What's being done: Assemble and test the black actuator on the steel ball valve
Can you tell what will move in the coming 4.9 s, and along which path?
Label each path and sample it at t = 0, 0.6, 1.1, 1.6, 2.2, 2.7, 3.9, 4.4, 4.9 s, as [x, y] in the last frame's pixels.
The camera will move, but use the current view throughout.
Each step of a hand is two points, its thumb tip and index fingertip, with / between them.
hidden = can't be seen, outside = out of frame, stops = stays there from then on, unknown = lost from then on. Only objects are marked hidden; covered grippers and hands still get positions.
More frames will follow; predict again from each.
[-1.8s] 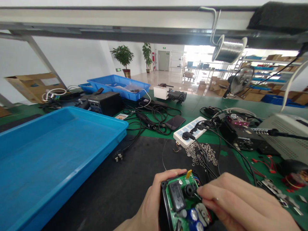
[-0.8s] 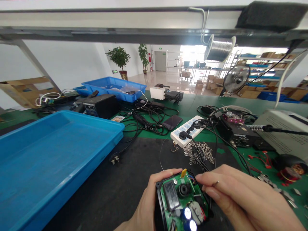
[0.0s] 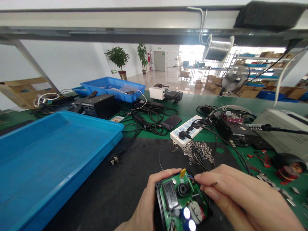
black actuator on steel ball valve: [181, 202] [181, 202] [181, 202] [181, 202] [180, 201] [181, 202] [159, 177] [153, 173] [158, 178]
thin metal hex key: [212, 185] [212, 185] [206, 188] [207, 188] [207, 187] [208, 186] [219, 182] [223, 163] [226, 150]
left hand: outside/[168, 176] outside/[167, 175] outside/[167, 176] outside/[168, 175] outside/[167, 176] outside/[168, 174] [144, 188]/[158, 152] [134, 189]/[159, 160] [142, 200]/[159, 156]
right hand: [213, 189]/[200, 188] [214, 192]/[201, 188] [208, 192]/[198, 192] [207, 191]/[196, 189] [212, 196]/[201, 191] [204, 190]/[195, 183] [218, 180]/[211, 177] unknown

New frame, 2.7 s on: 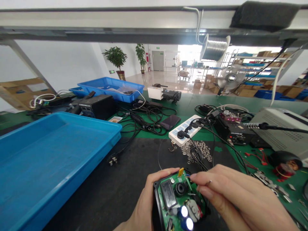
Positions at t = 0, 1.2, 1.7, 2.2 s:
black actuator on steel ball valve: [179, 201] [157, 177] [151, 173] [157, 177]
thin metal hex key: [204, 185] [216, 180] [220, 161] [223, 148]
left hand: outside/[166, 174] [142, 188]/[156, 152] [132, 189]/[157, 160] [140, 200]/[157, 156]
right hand: [200, 189]/[192, 182] [214, 178]/[208, 175] unknown

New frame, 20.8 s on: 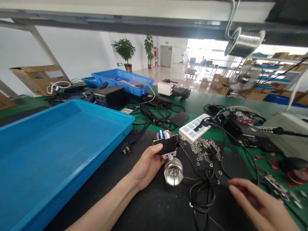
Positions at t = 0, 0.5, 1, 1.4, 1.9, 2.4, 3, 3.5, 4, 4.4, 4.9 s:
black power plug with cord: [210, 151] [210, 143] [196, 122] [192, 128] [190, 130] [189, 131] [188, 130] [188, 130] [188, 130] [188, 130] [189, 125]

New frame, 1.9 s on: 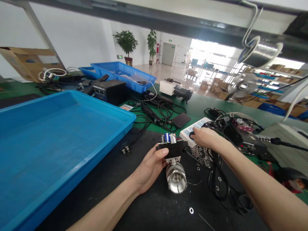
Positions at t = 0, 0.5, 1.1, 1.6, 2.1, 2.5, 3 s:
right hand: [191, 137]/[195, 133] [192, 136]/[197, 134] [190, 135]/[196, 133] [190, 135]/[197, 133] [190, 135]/[197, 133] [190, 136]/[196, 134] [190, 131]/[195, 131]

